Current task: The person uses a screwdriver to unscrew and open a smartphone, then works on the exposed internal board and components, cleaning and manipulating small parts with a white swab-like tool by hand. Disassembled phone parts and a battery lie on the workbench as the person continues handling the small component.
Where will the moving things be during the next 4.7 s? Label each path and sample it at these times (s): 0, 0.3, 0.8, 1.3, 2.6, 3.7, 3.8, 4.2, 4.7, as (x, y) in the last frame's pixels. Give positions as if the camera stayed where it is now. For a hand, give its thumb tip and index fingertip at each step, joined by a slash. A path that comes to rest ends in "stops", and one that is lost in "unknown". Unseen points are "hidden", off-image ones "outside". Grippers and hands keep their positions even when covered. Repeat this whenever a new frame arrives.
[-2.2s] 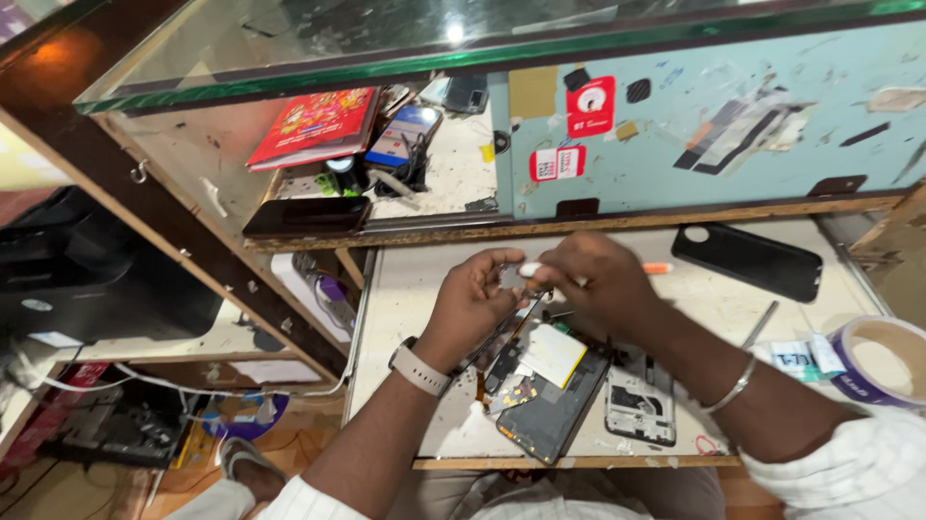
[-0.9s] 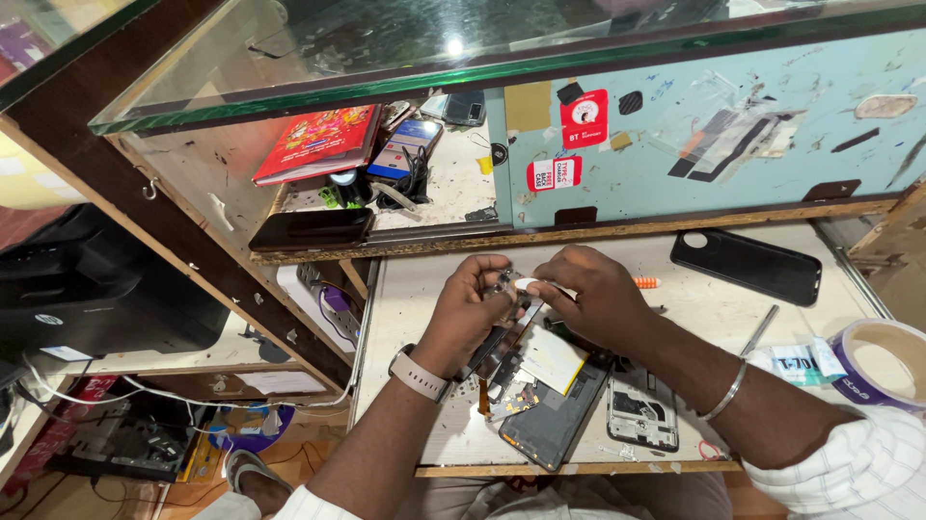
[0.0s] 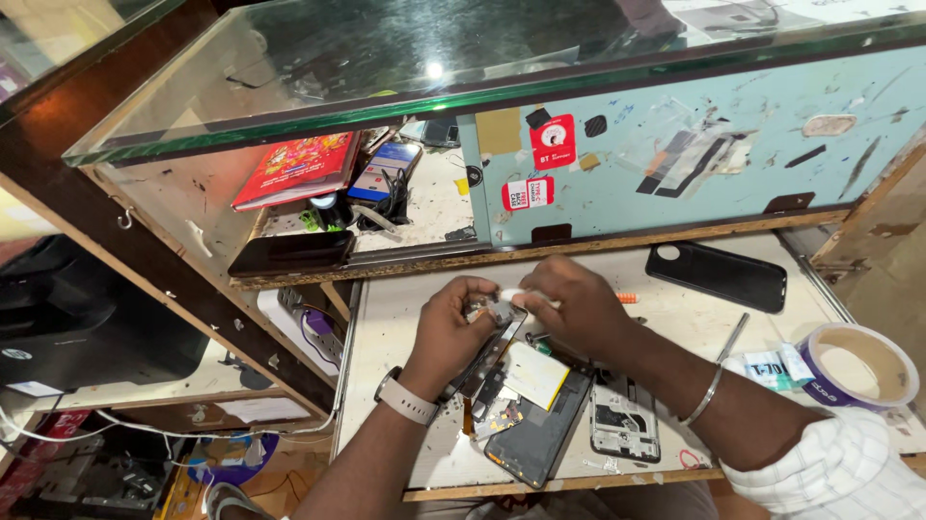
small phone circuit board with copper shield: (495, 306) (492, 300) (503, 298) (491, 287) (511, 298) (505, 292) (505, 294) (507, 293) (499, 306)
white and orange toothbrush: (521, 296) (533, 310) (545, 317) (525, 320) (529, 328) (533, 323) (534, 326) (549, 293) (536, 313)
left hand: (497, 312)/(495, 289) (496, 309)/(492, 283) (486, 305)/(486, 280) (479, 293)/(473, 273) (505, 314)/(505, 290) (496, 305)/(493, 290) (497, 306)/(492, 293) (497, 306)/(493, 290) (511, 322)/(504, 299)
right hand: (517, 306)/(526, 291) (507, 326)/(515, 295) (546, 315)/(530, 297) (521, 328)/(514, 303) (526, 344)/(512, 320) (528, 335)/(511, 321) (532, 336)/(507, 321) (519, 306)/(527, 278) (509, 319)/(513, 299)

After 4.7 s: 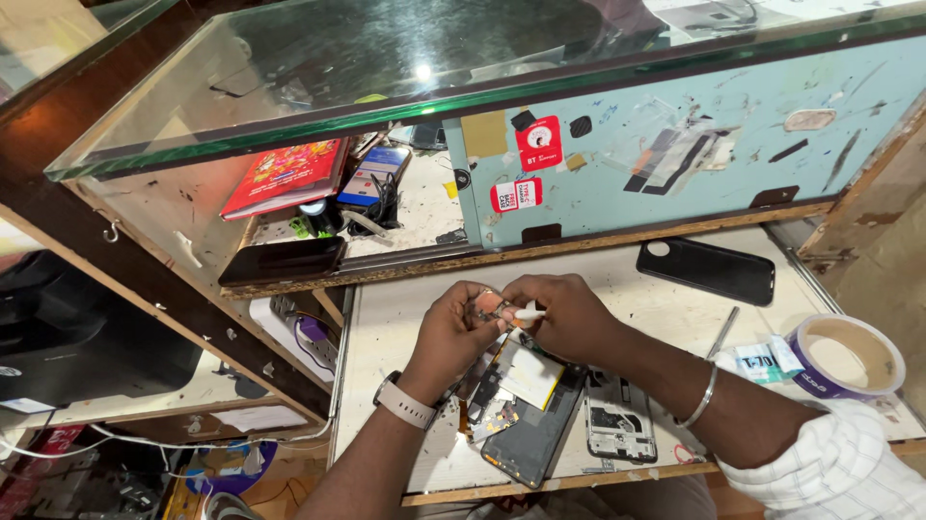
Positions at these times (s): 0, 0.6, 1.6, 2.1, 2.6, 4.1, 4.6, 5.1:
left hand: (506, 323)/(498, 300) (502, 334)/(497, 320) (507, 330)/(501, 309) (509, 334)/(506, 323) (514, 336)/(520, 316) (519, 337)/(515, 325) (517, 337)/(508, 333) (518, 336)/(519, 324)
right hand: (503, 320)/(506, 300) (521, 325)/(506, 304) (520, 318)/(507, 298) (532, 322)/(508, 303) (529, 316)/(512, 296) (511, 307)/(512, 298) stops

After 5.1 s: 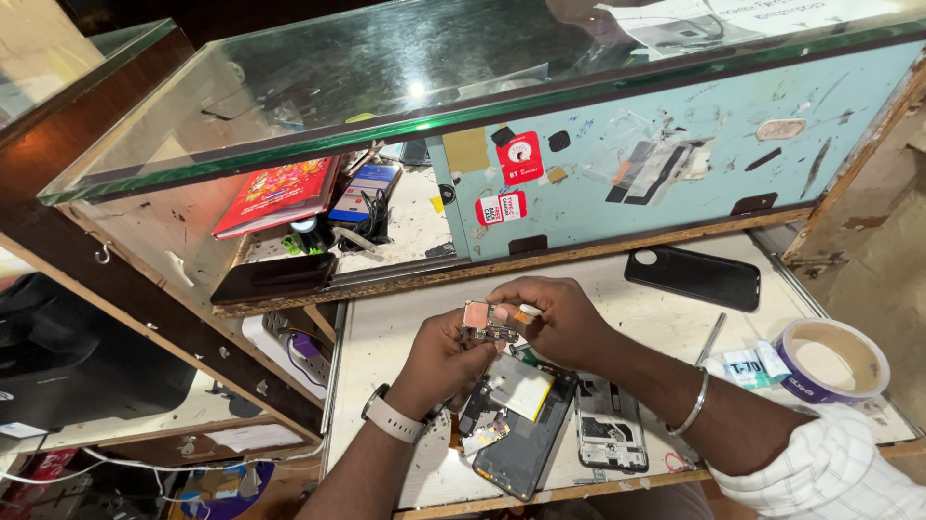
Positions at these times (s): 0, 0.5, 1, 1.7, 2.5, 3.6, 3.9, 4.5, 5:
small phone circuit board with copper shield: (486, 321) (488, 324) (487, 333) (490, 325) (488, 323) (489, 325) (485, 329) (484, 344) (484, 342)
left hand: (502, 346)/(503, 334) (502, 348)/(494, 345) (502, 358)/(495, 356) (500, 351)/(500, 342) (506, 351)/(500, 344) (507, 353)/(502, 343) (507, 352)/(501, 342) (503, 366)/(494, 360) (498, 363)/(493, 359)
right hand: (495, 314)/(492, 303) (498, 313)/(492, 308) (495, 320)/(490, 320) (498, 313)/(496, 312) (498, 311)/(497, 304) (519, 322)/(503, 309) (505, 318)/(502, 311) (494, 329)/(493, 328) (494, 329)/(492, 328)

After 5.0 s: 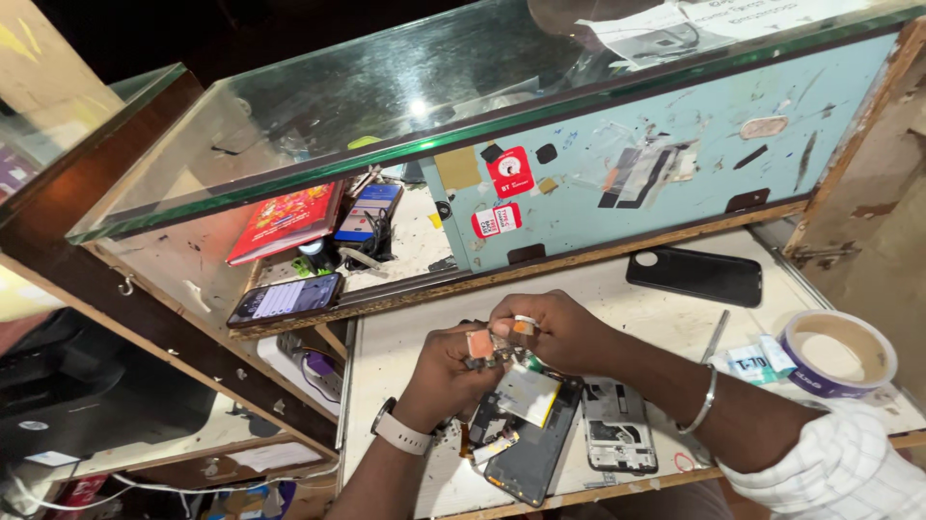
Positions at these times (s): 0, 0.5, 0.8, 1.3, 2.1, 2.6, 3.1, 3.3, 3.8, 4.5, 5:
small phone circuit board with copper shield: (489, 347) (479, 317) (480, 321) (489, 319) (486, 329) (478, 322) (484, 325) (473, 316) (474, 318) stops
white and orange toothbrush: (524, 324) (523, 334) (524, 339) (528, 332) (527, 341) (521, 313) (502, 319) (509, 305) (503, 317) (508, 310) (503, 319)
left hand: (504, 366)/(499, 363) (489, 339)/(490, 336) (490, 338)/(487, 339) (488, 341)/(486, 341) (464, 321)/(478, 318) (471, 330)/(478, 314) (489, 338)/(491, 311) (477, 325)/(481, 303) (477, 335)/(478, 304) (476, 327)/(481, 303) (479, 324)/(483, 307)
right hand: (498, 333)/(496, 332) (499, 354)/(487, 315) (523, 341)/(487, 313) (530, 330)/(491, 304) (536, 334)/(496, 311) (505, 324)/(516, 299) (509, 329)/(502, 314) (515, 319)/(503, 304) (507, 330)/(499, 313) (512, 322)/(505, 309) (509, 330)/(501, 314)

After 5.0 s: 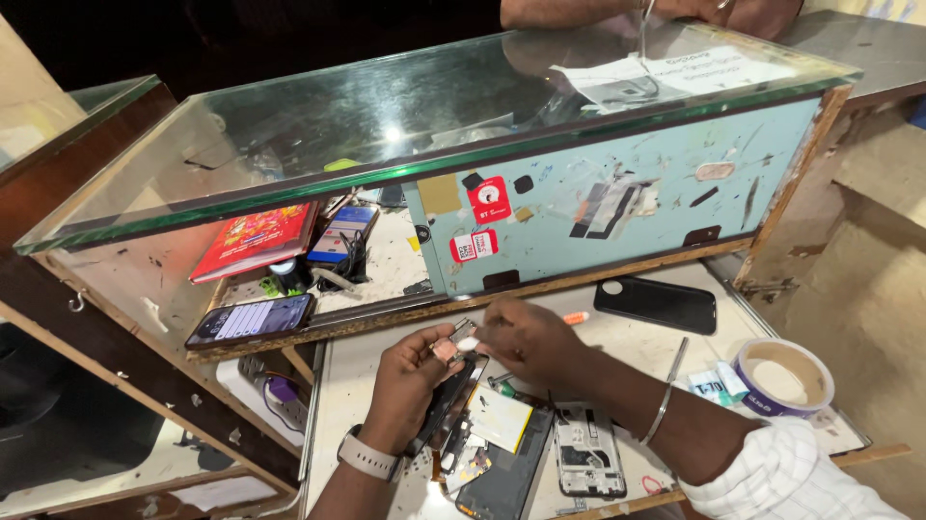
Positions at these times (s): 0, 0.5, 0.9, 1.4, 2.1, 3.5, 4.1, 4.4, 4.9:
small phone circuit board with copper shield: (451, 345) (447, 349) (448, 348) (452, 347) (458, 355) (467, 367) (468, 369) (460, 365) (469, 367)
white and orange toothbrush: (476, 342) (466, 357) (467, 356) (470, 354) (507, 326) (490, 348) (487, 353) (479, 361) (485, 345)
left hand: (451, 348)/(455, 331) (451, 359)/(457, 338) (448, 357)/(456, 335) (457, 352)/(462, 330) (461, 358)/(460, 340) (460, 376)/(472, 351) (464, 380)/(481, 352) (469, 385)/(477, 350) (473, 380)/(482, 354)
right hand: (481, 354)/(474, 338) (485, 358)/(471, 348) (491, 356)/(472, 347) (492, 363)/(476, 350) (489, 340)/(491, 321) (493, 363)/(477, 344) (498, 364)/(478, 347) (495, 369)/(476, 352) (491, 357)/(485, 344)

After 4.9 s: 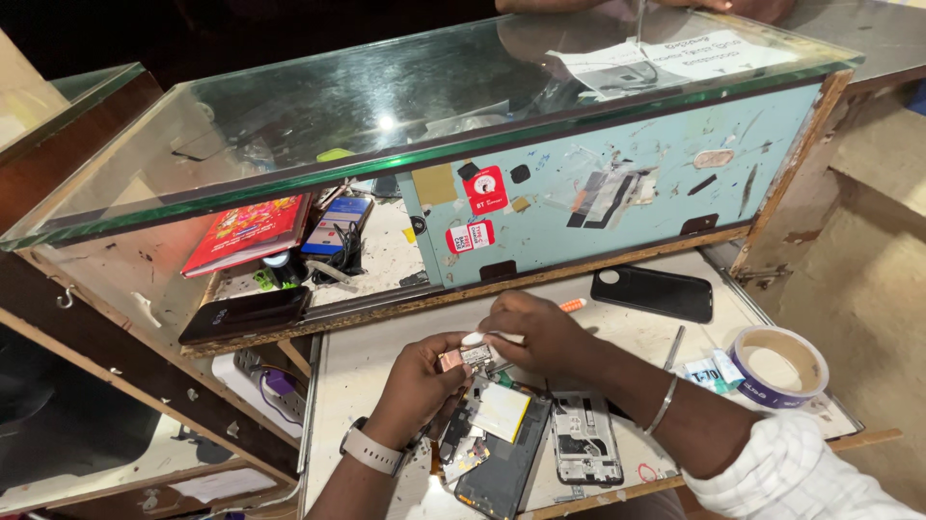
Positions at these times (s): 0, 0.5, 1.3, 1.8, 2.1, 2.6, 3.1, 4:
small phone circuit board with copper shield: (464, 358) (462, 357) (462, 358) (445, 357) (454, 344) (465, 350) (464, 351) (447, 342)
white and orange toothbrush: (480, 337) (484, 334) (474, 340) (491, 326) (475, 339) (480, 318) (502, 308) (469, 356)
left hand: (469, 371)/(477, 345) (465, 370)/(469, 340) (468, 371)/(469, 334) (452, 373)/(448, 336) (459, 355)/(462, 345) (463, 356)/(469, 340) (459, 357)/(468, 329) (440, 341)/(448, 313)
right hand: (486, 348)/(480, 335) (492, 344)/(486, 331) (483, 348)/(480, 338) (495, 336)/(491, 320) (481, 349)/(478, 334) (489, 328)/(486, 316) (495, 319)/(496, 302) (485, 360)/(484, 351)

